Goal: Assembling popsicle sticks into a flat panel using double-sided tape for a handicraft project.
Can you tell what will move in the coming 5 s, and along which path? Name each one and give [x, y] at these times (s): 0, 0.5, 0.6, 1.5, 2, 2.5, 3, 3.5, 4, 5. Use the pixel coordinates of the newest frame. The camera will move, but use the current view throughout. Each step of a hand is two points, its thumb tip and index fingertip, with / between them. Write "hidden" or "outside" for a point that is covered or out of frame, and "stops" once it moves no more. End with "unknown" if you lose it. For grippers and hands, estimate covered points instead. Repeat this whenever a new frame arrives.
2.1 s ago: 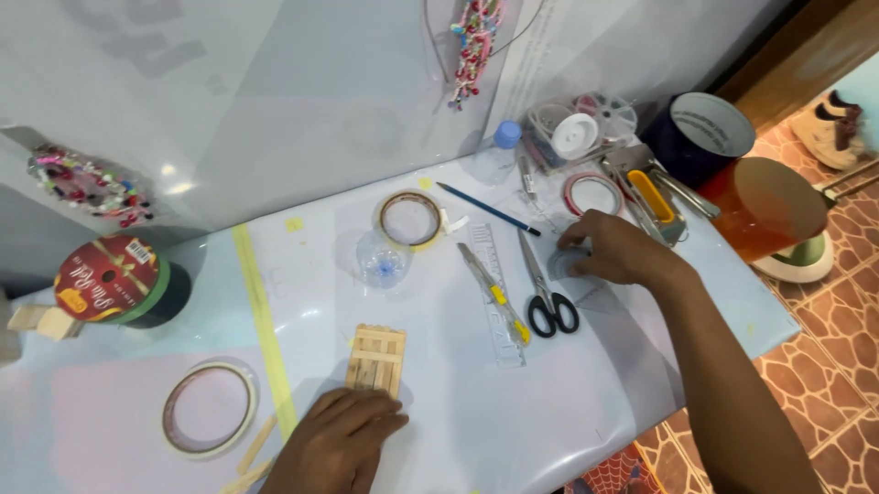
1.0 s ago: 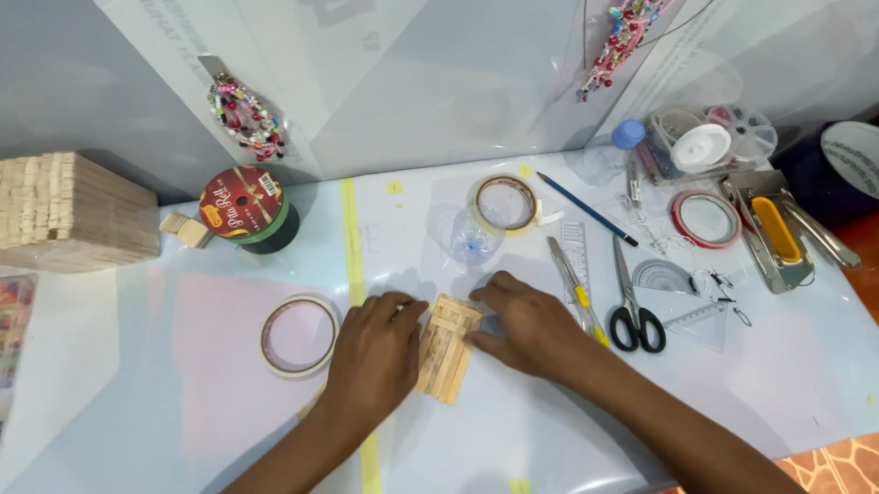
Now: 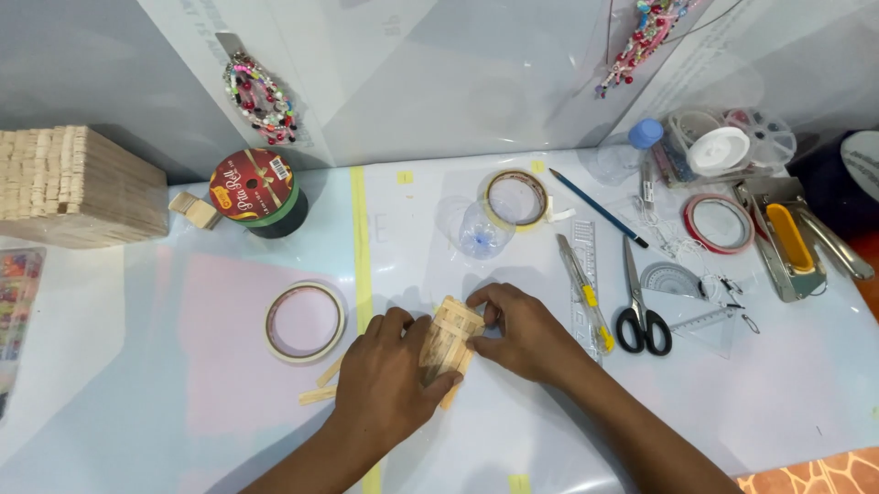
popsicle stick panel: [448, 350] [450, 352] [451, 351] [468, 352] [461, 293] [449, 282] [444, 280] [449, 278] [422, 281] [445, 290]
short yellow tape strip: hidden hidden hidden hidden hidden hidden hidden [471, 282] [449, 280] [488, 286]
left hand: [455, 379]/[425, 333] [460, 395]/[435, 331] [460, 395]/[435, 328] [454, 391]/[457, 312] [415, 312]/[376, 264] [484, 302]/[484, 303] [479, 298]/[472, 296] [469, 310]/[483, 313] [451, 303]/[459, 306] [456, 320]/[450, 347]
right hand: [474, 344]/[470, 314] [472, 346]/[477, 318] [473, 345]/[475, 304] [495, 339]/[482, 314] [498, 301]/[510, 304] [489, 304]/[501, 300] [494, 295]/[499, 301] [493, 298]/[499, 299] [467, 309]/[465, 303] [520, 267]/[515, 272]

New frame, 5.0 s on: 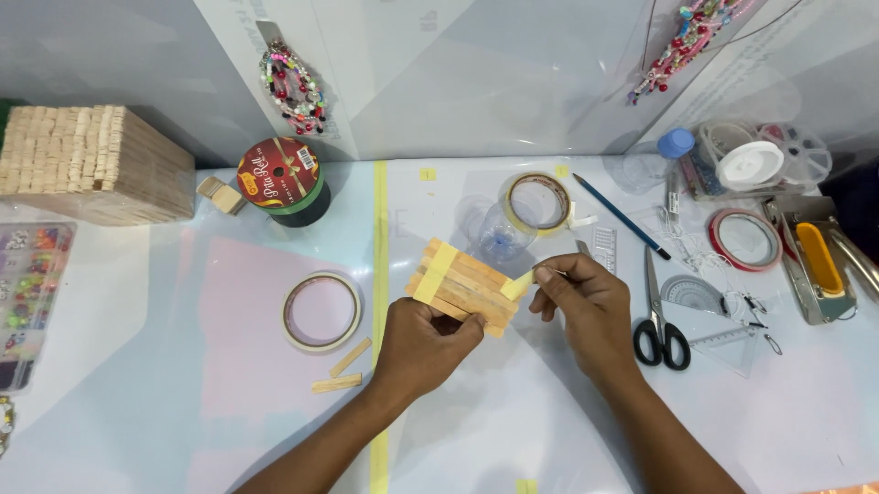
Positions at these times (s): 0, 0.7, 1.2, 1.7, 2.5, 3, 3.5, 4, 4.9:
popsicle stick panel: [464, 288] [432, 271] [435, 270] [446, 275] [461, 285] [452, 286] [451, 309] [434, 321] [432, 312]
short yellow tape strip: [516, 285] [675, 258] [739, 411] [736, 418] stops
clear plastic bottle-bottom cup: [504, 236] [504, 236] [504, 236] [504, 236] [504, 236] [504, 236] [504, 236] [504, 236] [473, 305]
left hand: [473, 320]/[466, 346] [448, 303]/[447, 318] [452, 299]/[448, 322] [457, 308]/[445, 339] [472, 325]/[466, 341] [479, 314]/[473, 328] [451, 336]/[437, 347] [432, 348]/[442, 297] [434, 338]/[441, 295]
right hand: [542, 270]/[536, 274] [699, 255]/[678, 251] [726, 437]/[729, 436] [725, 394]/[766, 384] [519, 296]/[512, 306] [507, 305]/[501, 309] [495, 301]/[485, 293] [514, 256]/[543, 221] [468, 339]/[456, 268]

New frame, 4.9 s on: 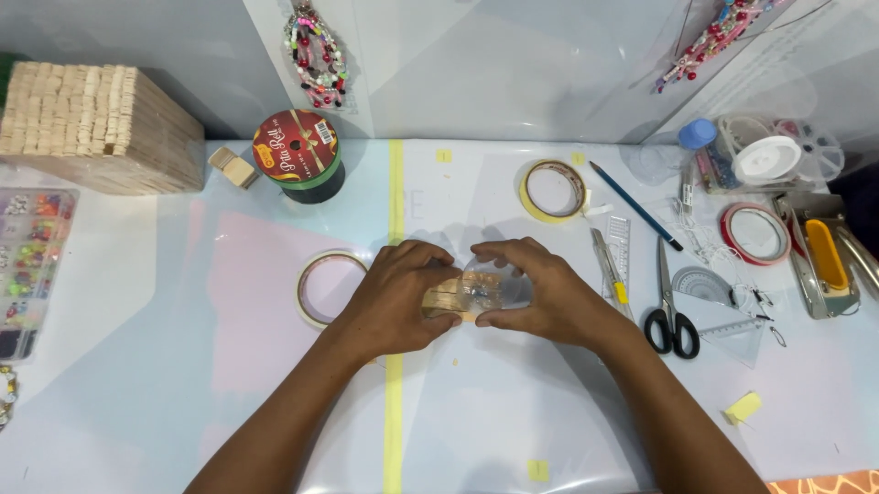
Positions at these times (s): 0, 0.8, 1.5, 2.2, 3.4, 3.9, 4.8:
clear plastic bottle-bottom cup: [492, 290] [492, 290] [524, 268] [485, 282] [487, 283] [486, 285] [501, 275]
left hand: [452, 321]/[460, 278] [450, 321]/[469, 228] [452, 316]/[464, 236] [451, 315]/[462, 235] [452, 316]/[466, 237] [443, 317]/[463, 236] [461, 316]/[454, 237]
right hand: [487, 323]/[477, 252] [484, 325]/[474, 254] [516, 301]/[508, 231] [495, 316]/[489, 242] [488, 318]/[470, 258] [488, 321]/[469, 260] [544, 316]/[534, 216]

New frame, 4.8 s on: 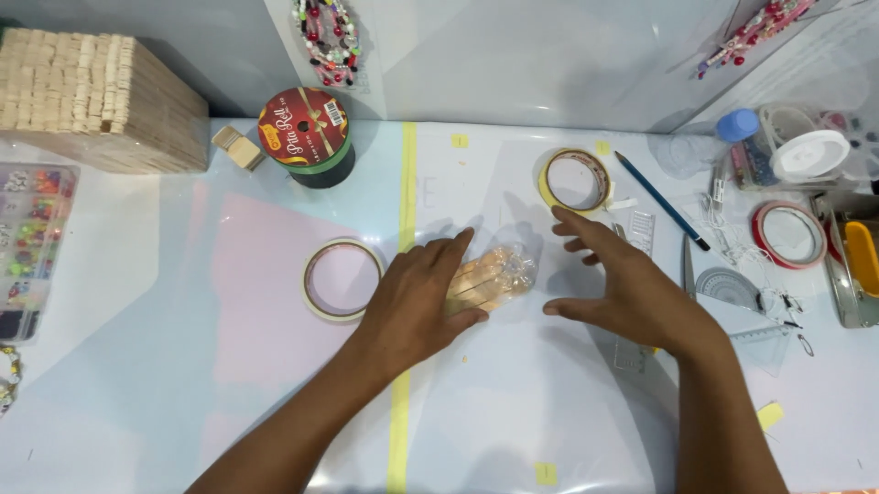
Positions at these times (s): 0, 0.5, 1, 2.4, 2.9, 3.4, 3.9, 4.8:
popsicle stick panel: [478, 285] [502, 308] [511, 308] stops
clear plastic bottle-bottom cup: [510, 269] [510, 269] [510, 269] [528, 277] stops
left hand: [474, 313]/[470, 231] [467, 340]/[459, 246] [470, 341]/[468, 247] [531, 274]/[543, 269] stops
right hand: [562, 318]/[557, 211] [533, 339]/[578, 250] [541, 336]/[572, 255] [617, 285]/[621, 252] [625, 280]/[626, 251] [625, 273]/[622, 256] [621, 264]/[616, 255] [606, 266]/[599, 260]

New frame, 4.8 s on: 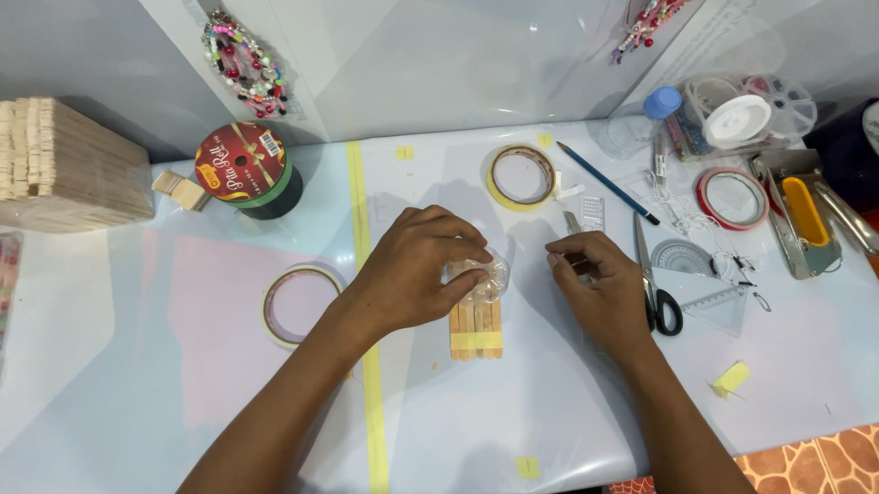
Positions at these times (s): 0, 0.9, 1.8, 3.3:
clear plastic bottle-bottom cup: [481, 277] [480, 276] [459, 251] [403, 249]
left hand: [474, 275]/[489, 263] [478, 278]/[488, 267] [507, 264]/[455, 199] [438, 275]/[385, 206]
right hand: [557, 255]/[549, 250] [488, 319]/[494, 234] [455, 294]/[502, 236] [687, 265]/[695, 238]

